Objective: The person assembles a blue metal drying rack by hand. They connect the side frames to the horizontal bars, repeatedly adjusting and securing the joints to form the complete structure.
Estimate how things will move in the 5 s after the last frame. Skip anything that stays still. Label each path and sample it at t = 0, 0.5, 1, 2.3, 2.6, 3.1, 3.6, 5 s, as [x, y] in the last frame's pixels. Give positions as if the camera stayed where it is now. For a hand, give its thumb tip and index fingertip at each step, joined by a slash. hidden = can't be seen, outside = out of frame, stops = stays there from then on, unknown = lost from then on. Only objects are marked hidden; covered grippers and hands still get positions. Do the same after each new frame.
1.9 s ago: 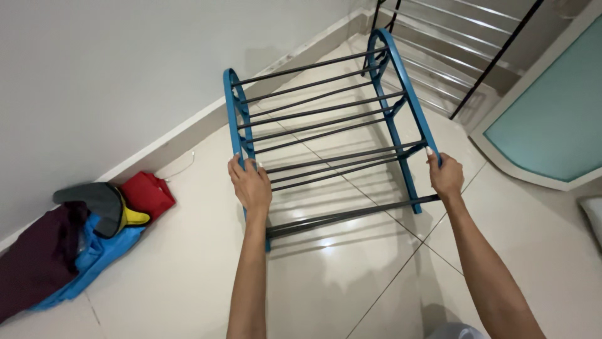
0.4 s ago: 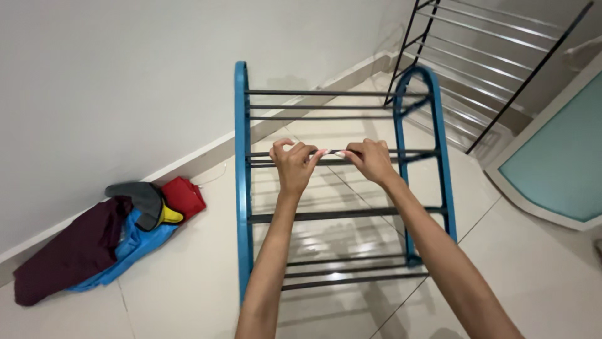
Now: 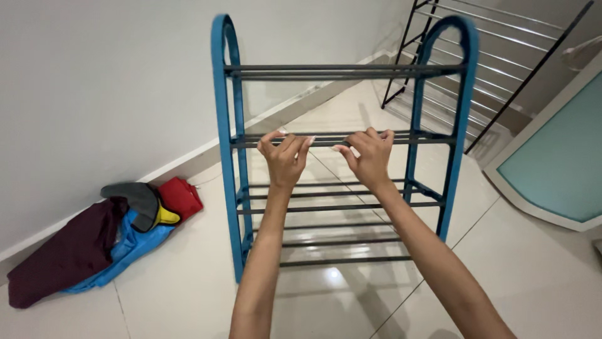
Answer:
blue rack with dark gray bars: [339, 165] [333, 169] [338, 169] [342, 188] [340, 186] [340, 163] [356, 177] [361, 166]
left hand: [311, 140]/[307, 141] [306, 159]/[302, 158] [322, 102]/[313, 89] [316, 153]/[291, 143] [316, 155]/[293, 141] [317, 159]/[308, 155] [282, 89]/[276, 103] [385, 144]/[386, 158]
right hand: [334, 148]/[346, 146] [328, 170]/[338, 165] [341, 171]/[342, 163] [354, 155]/[353, 137] [345, 163]/[357, 158] [384, 128]/[389, 122] [273, 188]/[287, 162] [387, 114]/[392, 134]

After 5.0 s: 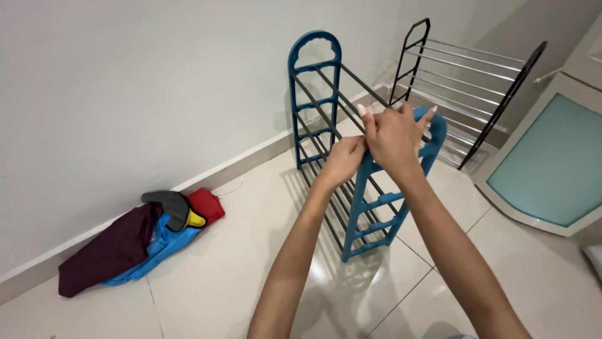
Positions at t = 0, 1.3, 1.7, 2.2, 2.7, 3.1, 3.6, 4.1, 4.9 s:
blue rack with dark gray bars: [350, 155] [318, 183] [318, 181] [320, 181] [319, 178] [325, 180] [327, 180] [331, 184] [340, 183]
left hand: [366, 137]/[369, 149] [336, 160]/[323, 169] [335, 166]/[323, 166] [337, 170]/[329, 165] [332, 169]/[330, 163] [327, 168]/[339, 156] [342, 170]/[337, 163] [412, 161]/[404, 168] [446, 152]/[442, 165]
right hand: [367, 116]/[373, 131] [421, 110]/[430, 82] [423, 105]/[432, 80] [431, 111]/[440, 91] [368, 159]/[377, 157] [376, 154]/[380, 151] [377, 162]/[380, 155] [429, 154]/[435, 144] [483, 115]/[453, 127]

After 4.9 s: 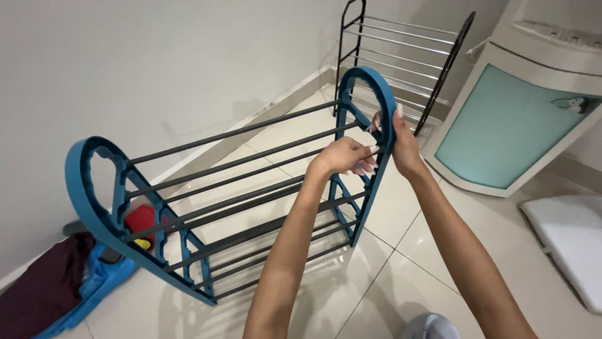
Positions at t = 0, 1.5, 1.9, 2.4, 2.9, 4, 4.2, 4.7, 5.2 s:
blue rack with dark gray bars: [268, 198] [264, 203] [263, 202] [262, 205] [255, 198] [263, 199] [261, 199] [261, 201] [267, 205]
left hand: [374, 149]/[372, 162] [379, 155]/[373, 158] [378, 153]/[372, 160] [329, 181]/[315, 177] [299, 179]/[287, 182] [89, 168]/[86, 142] [88, 167]/[84, 139] [86, 167]/[82, 139] [91, 170]/[88, 145]
right hand: [402, 110]/[377, 123] [402, 121]/[377, 137] [402, 122]/[376, 136] [399, 126]/[377, 136] [336, 158]/[340, 148] [148, 208]/[142, 205] [157, 205]/[138, 198] [146, 202]/[151, 205] [141, 211]/[151, 212]

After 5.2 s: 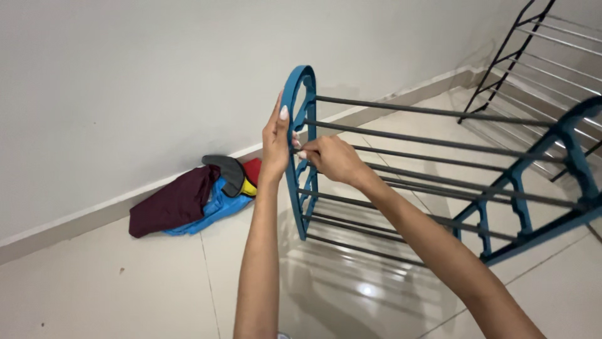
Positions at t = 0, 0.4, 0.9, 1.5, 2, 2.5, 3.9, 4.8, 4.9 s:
blue rack with dark gray bars: [412, 186] [414, 220] [416, 232] [417, 233] [414, 233] [412, 229] stops
left hand: [284, 108]/[282, 89] [287, 108]/[289, 87] [293, 97]/[291, 79] [296, 102]/[289, 86] stops
right hand: [301, 154]/[306, 158] [306, 158]/[304, 162] [319, 148]/[318, 140] [321, 146]/[324, 144] [321, 142]/[328, 146] [311, 137]/[311, 150] [309, 147]/[320, 147] [340, 120]/[345, 118] [341, 120]/[345, 117]

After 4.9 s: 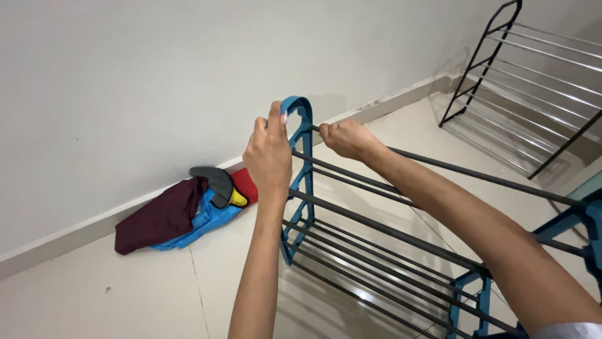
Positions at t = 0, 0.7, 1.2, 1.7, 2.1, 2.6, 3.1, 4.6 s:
right hand: [331, 133]/[335, 130] [327, 132]/[333, 131] [327, 133]/[328, 131] [323, 134]/[337, 133] [319, 134]/[332, 135] [323, 128]/[327, 141] [320, 135]/[326, 136] [318, 164]/[317, 158]

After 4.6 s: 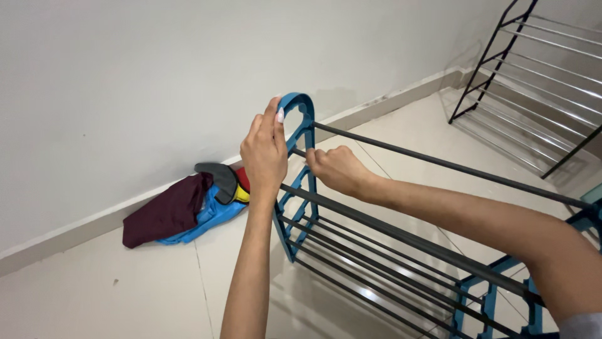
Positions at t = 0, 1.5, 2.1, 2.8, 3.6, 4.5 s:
left hand: [279, 116]/[277, 96] [279, 118]/[276, 95] [279, 117]/[277, 97] [303, 103]/[292, 99] [298, 106]/[295, 95] [307, 105]/[296, 94]
right hand: [319, 162]/[318, 155] [312, 159]/[318, 155] [342, 132]/[343, 130] [333, 130]/[336, 130] [331, 131]/[335, 126] [327, 130]/[331, 128]

